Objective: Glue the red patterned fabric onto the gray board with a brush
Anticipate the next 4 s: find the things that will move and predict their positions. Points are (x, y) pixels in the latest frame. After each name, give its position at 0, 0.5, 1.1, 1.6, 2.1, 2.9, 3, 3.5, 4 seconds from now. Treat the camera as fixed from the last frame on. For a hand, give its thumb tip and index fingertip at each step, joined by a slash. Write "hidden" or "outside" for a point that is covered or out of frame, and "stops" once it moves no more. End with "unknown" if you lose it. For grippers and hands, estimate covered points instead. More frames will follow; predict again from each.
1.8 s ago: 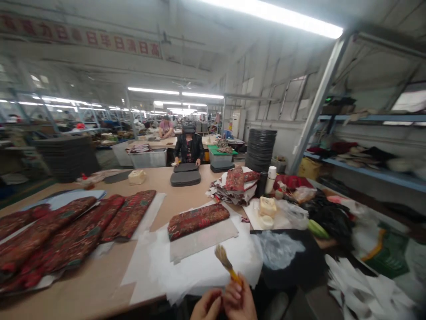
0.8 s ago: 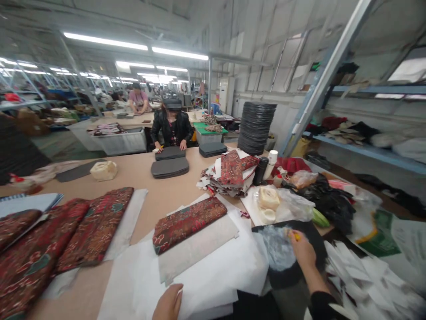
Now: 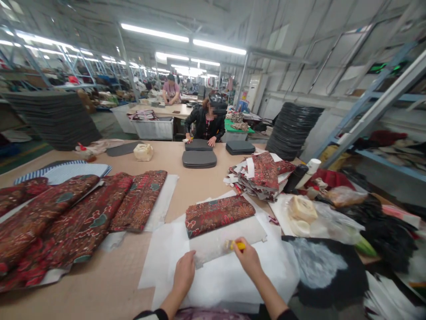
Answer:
yellow-handled glue brush: (235, 245) (206, 257) (254, 237) (269, 229) (266, 232) (216, 267) (216, 267) (216, 270) (221, 263)
left hand: (191, 261)/(195, 253) (189, 260)/(194, 249) (195, 257)/(199, 259) (195, 254)/(197, 256) (194, 251)/(198, 252) (197, 236)/(201, 235) (199, 238)/(202, 237) (203, 252)/(204, 255) (197, 214)/(199, 217)
right hand: (236, 245)/(235, 246) (209, 258)/(208, 257) (258, 232)/(258, 233) (270, 228)/(271, 229) (263, 228)/(265, 231) (221, 257)/(218, 256) (222, 257)/(218, 257) (223, 261)/(218, 259) (224, 252)/(223, 254)

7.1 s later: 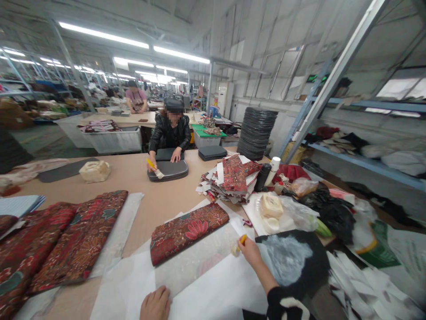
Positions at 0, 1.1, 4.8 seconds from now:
yellow-handled glue brush: (240, 244) (168, 295) (236, 249)
right hand: (239, 240)/(239, 242) (170, 295)/(171, 295) (231, 249)/(230, 251)

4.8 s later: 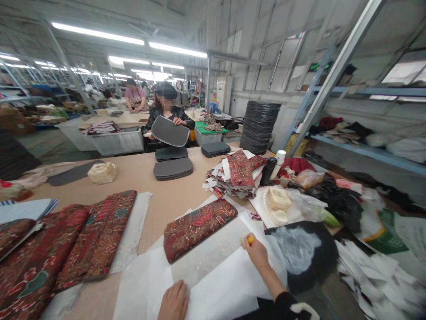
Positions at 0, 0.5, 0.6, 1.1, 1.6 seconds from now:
yellow-handled glue brush: (248, 241) (253, 237) (252, 231) (247, 237) (188, 284)
right hand: (242, 241)/(241, 243) (252, 230)/(253, 231) (253, 229)/(253, 231) (248, 235)/(249, 238) (191, 282)/(190, 282)

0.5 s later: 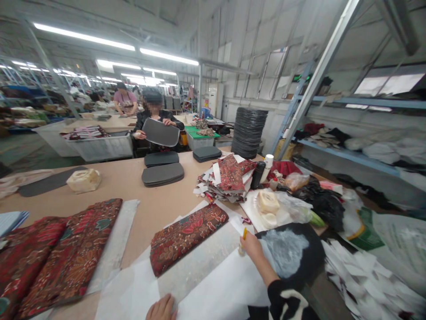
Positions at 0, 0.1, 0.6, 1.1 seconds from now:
yellow-handled glue brush: (243, 241) (243, 235) (238, 242) (175, 297)
right hand: (243, 234)/(243, 235) (243, 233)/(243, 235) (239, 239)/(240, 242) (178, 295)/(177, 295)

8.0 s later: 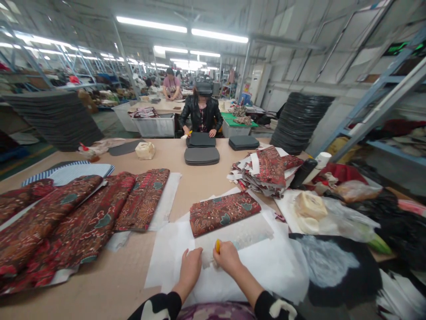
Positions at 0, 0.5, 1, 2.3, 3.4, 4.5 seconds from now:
yellow-handled glue brush: (217, 251) (250, 237) (227, 259) hidden (258, 236) (234, 241)
left hand: (198, 256)/(203, 250) (203, 258)/(206, 261) (202, 249)/(203, 251) (194, 216)/(195, 219) (203, 262)/(207, 257) (197, 255)/(199, 248)
right hand: (215, 248)/(215, 249) (251, 236)/(249, 240) (229, 250)/(225, 249) unknown

